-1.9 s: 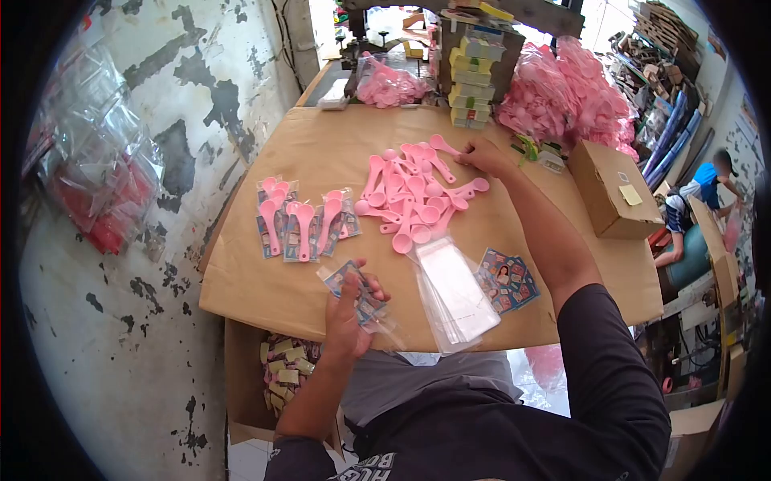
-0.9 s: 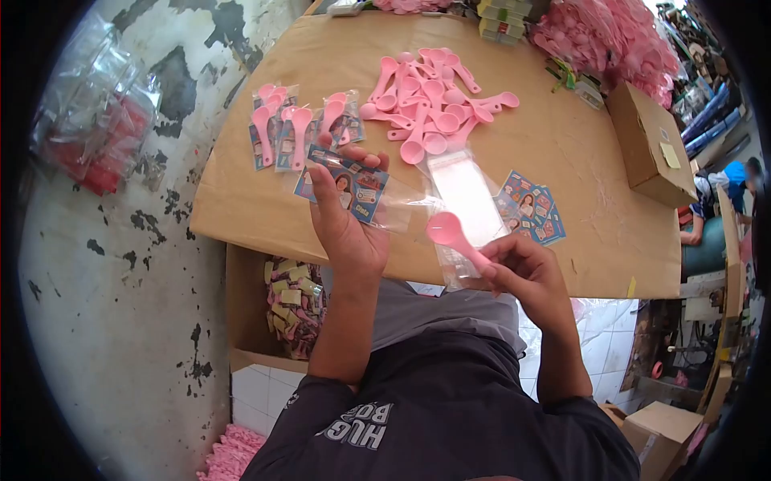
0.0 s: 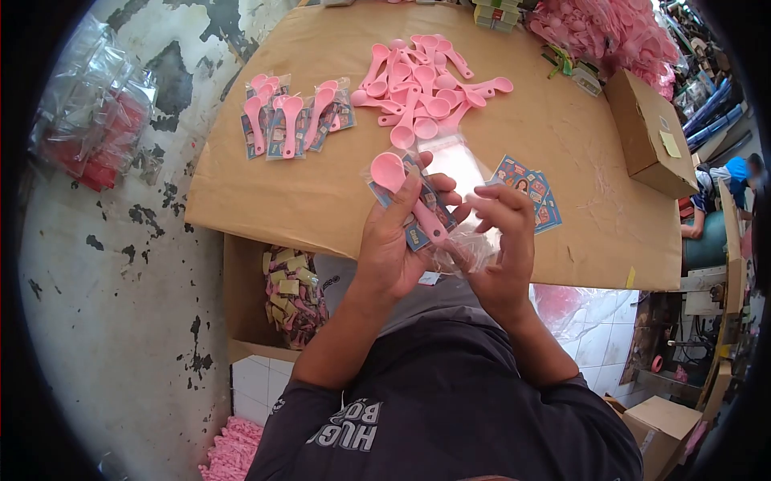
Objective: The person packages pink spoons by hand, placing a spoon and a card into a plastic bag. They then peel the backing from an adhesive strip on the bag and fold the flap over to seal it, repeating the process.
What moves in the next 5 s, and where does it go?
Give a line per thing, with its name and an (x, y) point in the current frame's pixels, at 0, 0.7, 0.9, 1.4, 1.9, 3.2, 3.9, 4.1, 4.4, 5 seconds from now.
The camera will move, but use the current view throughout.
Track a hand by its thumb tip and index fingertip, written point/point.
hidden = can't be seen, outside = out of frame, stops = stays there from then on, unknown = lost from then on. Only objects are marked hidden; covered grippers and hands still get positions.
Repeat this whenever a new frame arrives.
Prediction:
pink plastic spoon: (406, 194) (432, 207) (495, 184) (448, 202) (472, 223) (477, 231) (455, 204) (456, 205) (456, 208) (463, 214)
blue printed card: (412, 204) (433, 218) (467, 211) (442, 237) (459, 242) (468, 260) (454, 235) (454, 237) (453, 241) (465, 246)
clear plastic bag: (424, 214) (446, 237) (470, 210) (444, 226) (463, 224) (471, 249) (454, 229) (454, 231) (454, 235) (466, 243)
left hand: (403, 174)/(425, 155) (418, 171)/(458, 164) (407, 172)/(433, 154) (450, 199)/(444, 163) (467, 228)/(463, 170) (474, 232)/(469, 189) (445, 207)/(450, 191) (438, 206)/(443, 190) (439, 212)/(442, 189) (426, 228)/(435, 220)
right hand: (449, 235)/(473, 196) (463, 225)/(451, 211) (490, 208)/(493, 173) (499, 192)/(510, 168) (484, 181)/(486, 164) (544, 162)/(552, 153) (484, 205)/(478, 194) (484, 206)/(482, 199) (482, 207)/(477, 194) (497, 217)/(488, 219)

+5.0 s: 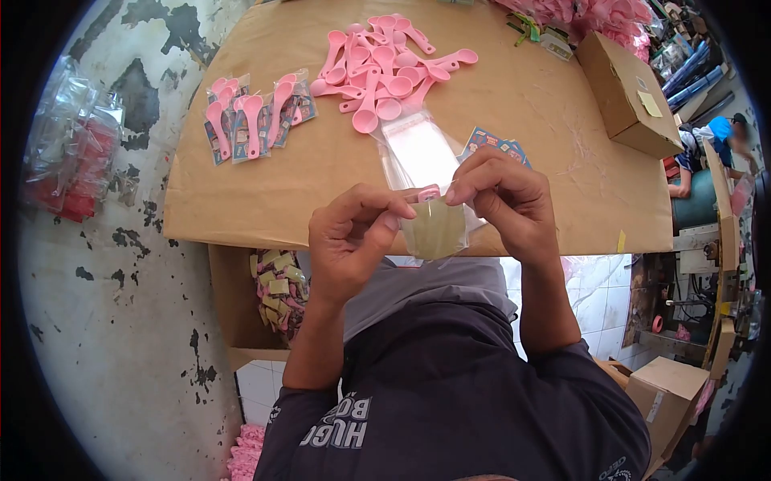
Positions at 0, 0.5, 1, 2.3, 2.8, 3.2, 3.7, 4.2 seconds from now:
pink plastic spoon: (429, 194) (428, 197) (255, 133) stops
blue printed card: (435, 227) (431, 222) (259, 138) stops
clear plastic bag: (435, 224) (429, 218) (259, 136) stops
clear plastic bag: hidden hidden (427, 184) (397, 282) (354, 207) (379, 230) (342, 209) (359, 210)
blue printed card: hidden hidden hidden hidden (481, 160) (481, 160) (481, 160) (509, 140)
left hand: (393, 212)/(400, 203) (414, 223)/(409, 185) (246, 174)/(253, 140) (372, 314)/(397, 275) (373, 231)/(407, 232) (356, 213)/(385, 209) (378, 213)/(376, 187) (364, 200)/(372, 181)
right hand: (467, 193)/(457, 195) (443, 206)/(457, 147) (444, 200)/(448, 178) (465, 184)/(467, 175) (402, 257)/(401, 240) (422, 240)/(428, 190) (466, 183)/(472, 157) (504, 150)/(520, 146)

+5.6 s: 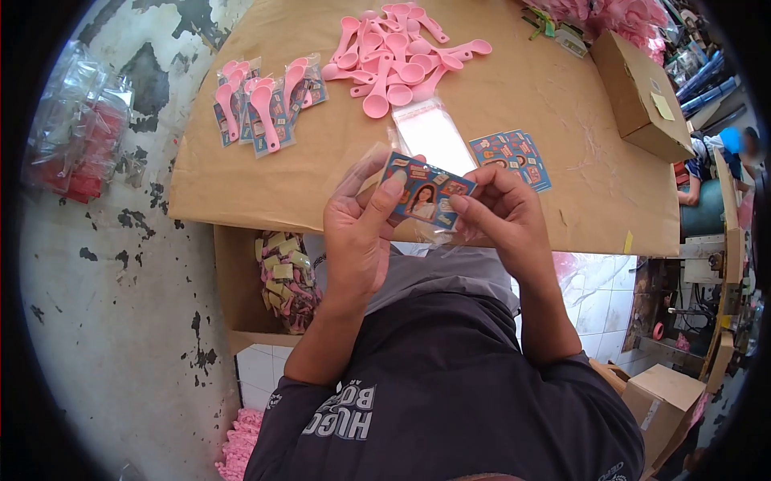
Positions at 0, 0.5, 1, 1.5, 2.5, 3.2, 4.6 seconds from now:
clear plastic bag: (398, 192) (392, 206) (405, 191) (413, 179) (395, 171) (344, 183) (323, 180)
blue printed card: (426, 192) (395, 239) (422, 204) (405, 135) (405, 141) (340, 177) (303, 168)
pink plastic spoon: (467, 48) (467, 48) (467, 48) (467, 48) (467, 48) (467, 48) (520, 98)
left hand: (394, 177)/(394, 151) (403, 198)/(402, 159) (432, 189)/(427, 149) (421, 162)/(423, 127) (386, 124)/(406, 102) (311, 144)/(337, 122) (272, 144)/(293, 123)
right hand: (458, 196)/(461, 185) (469, 217)/(456, 202) (455, 213)/(449, 202) (446, 179)/(441, 162) (451, 190)/(471, 149) (482, 52)/(469, 39) (508, 73)/(503, 60)

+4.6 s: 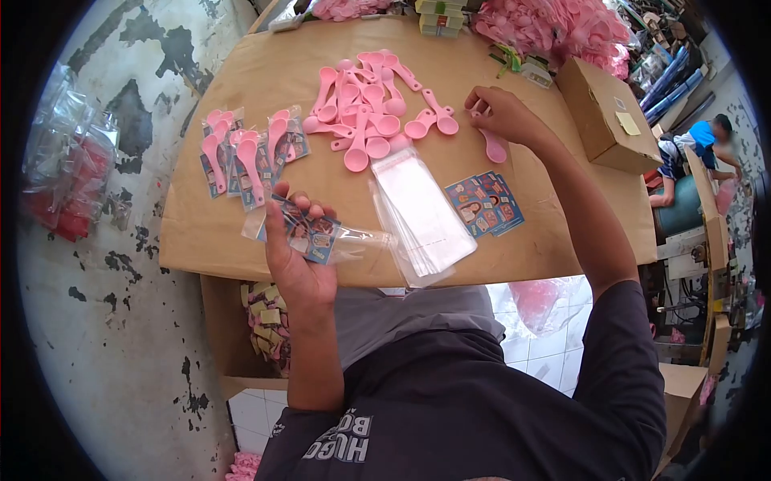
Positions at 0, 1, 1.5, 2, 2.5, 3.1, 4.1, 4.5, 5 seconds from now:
clear plastic bag: (313, 236) (314, 208) (328, 194) (396, 217) (401, 221) (438, 222) (440, 237) (440, 246) (421, 227)
blue printed card: (299, 231) (299, 205) (314, 192) (384, 205) (389, 209) (441, 221) (437, 251) (438, 255) (421, 231)
pink plastic spoon: (490, 141) (496, 131) (421, 206) (380, 193) (384, 196) (463, 197) (451, 223) (449, 232) (422, 200)
left hand: (265, 203)/(282, 182) (262, 179)/(276, 161) (269, 175)/(289, 149) (341, 169)/(376, 152) (362, 165)/(399, 152) (370, 169)/(395, 151) (446, 232)/(436, 179) (443, 239)/(442, 205) (419, 206)/(419, 189)
right hand: (478, 115)/(472, 103) (529, 132)/(528, 118) (475, 210)/(478, 194) (420, 229)/(437, 199) (473, 257)/(476, 243) (443, 236)/(443, 196) (464, 186)/(465, 165) (480, 182)/(487, 167) (494, 192)/(491, 179)

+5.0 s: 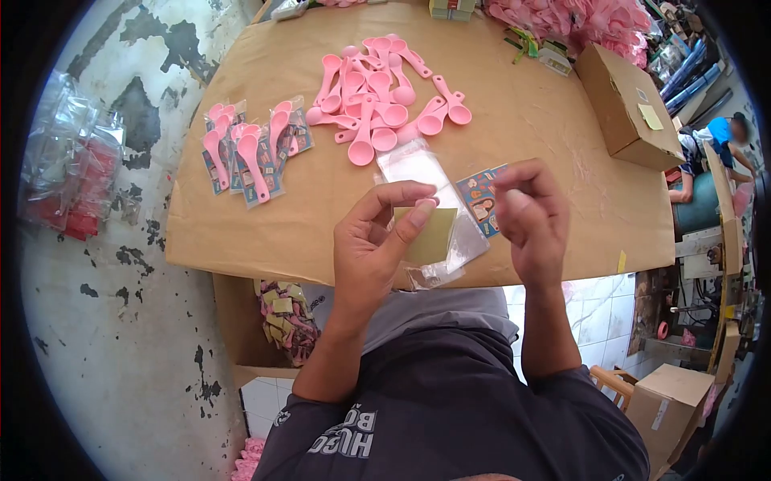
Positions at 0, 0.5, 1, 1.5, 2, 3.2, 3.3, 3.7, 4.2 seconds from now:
clear plastic bag: (426, 230) (437, 236) (445, 246) (442, 235) (287, 171) (297, 182) stops
blue printed card: (426, 234) (437, 241) (445, 248) (441, 238) (289, 172) (299, 186) stops
pink plastic spoon: (426, 202) (439, 208) (443, 213) (443, 216) (287, 168) (294, 178) stops
clear plastic bag: hidden hidden hidden hidden (425, 215) (372, 208) (373, 210) (376, 213) (371, 204)
blue printed card: hidden hidden hidden hidden (486, 189) (486, 189) (496, 190) (511, 191) (461, 219)
left hand: (424, 208)/(424, 188) (416, 212)/(420, 189) (416, 225)/(417, 215) (427, 228)/(425, 188) (280, 199)/(277, 167) (373, 212)/(383, 197) (372, 215)/(383, 198) (377, 213)/(388, 196) (380, 206)/(387, 185)
right hand: (507, 193)/(504, 179) (470, 202)/(462, 195) (483, 214)/(472, 216) (458, 225)/(481, 192) (452, 234)/(457, 212) (496, 209)/(531, 191) (498, 206)/(534, 188) (519, 190)/(535, 194) (490, 215)/(483, 214)

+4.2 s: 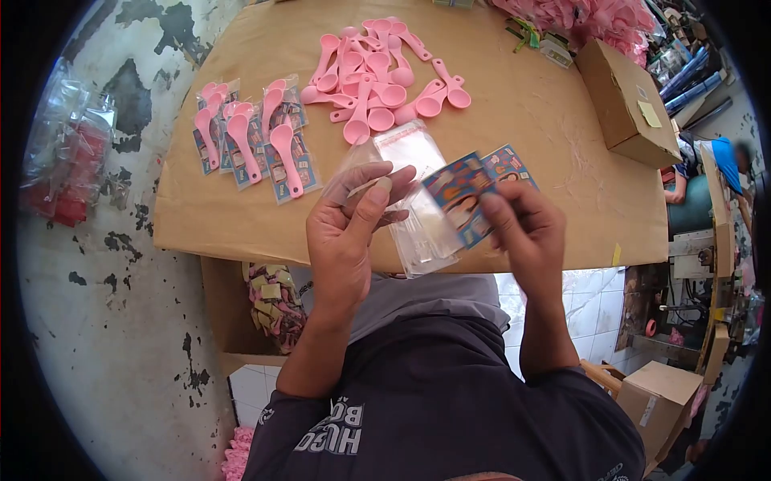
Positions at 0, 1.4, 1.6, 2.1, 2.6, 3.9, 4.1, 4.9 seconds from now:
clear plastic bag: (367, 183) (389, 197) (408, 207) (402, 216) (402, 200) (326, 216) (325, 202) (378, 231)
blue printed card: (464, 198) (409, 193) (408, 208) (385, 213) (391, 187) (310, 212) (314, 197) (360, 227)
pink plastic spoon: (452, 85) (452, 85) (452, 85) (452, 85) (452, 85) (466, 87) (485, 92) (416, 258)
left hand: (378, 183)/(385, 163) (428, 203)/(412, 151) (395, 186)/(370, 119) (369, 177)/(338, 111) (396, 176)/(360, 115) (281, 191)/(295, 157) (281, 178)/(292, 141) (317, 218)/(338, 159)
right hand: (491, 197)/(483, 197) (439, 200)/(427, 186) (433, 208)/(430, 205) (419, 215)/(431, 214) (419, 209)/(440, 215) (489, 87)/(483, 78) (506, 95)/(508, 86) (484, 280)/(476, 252)

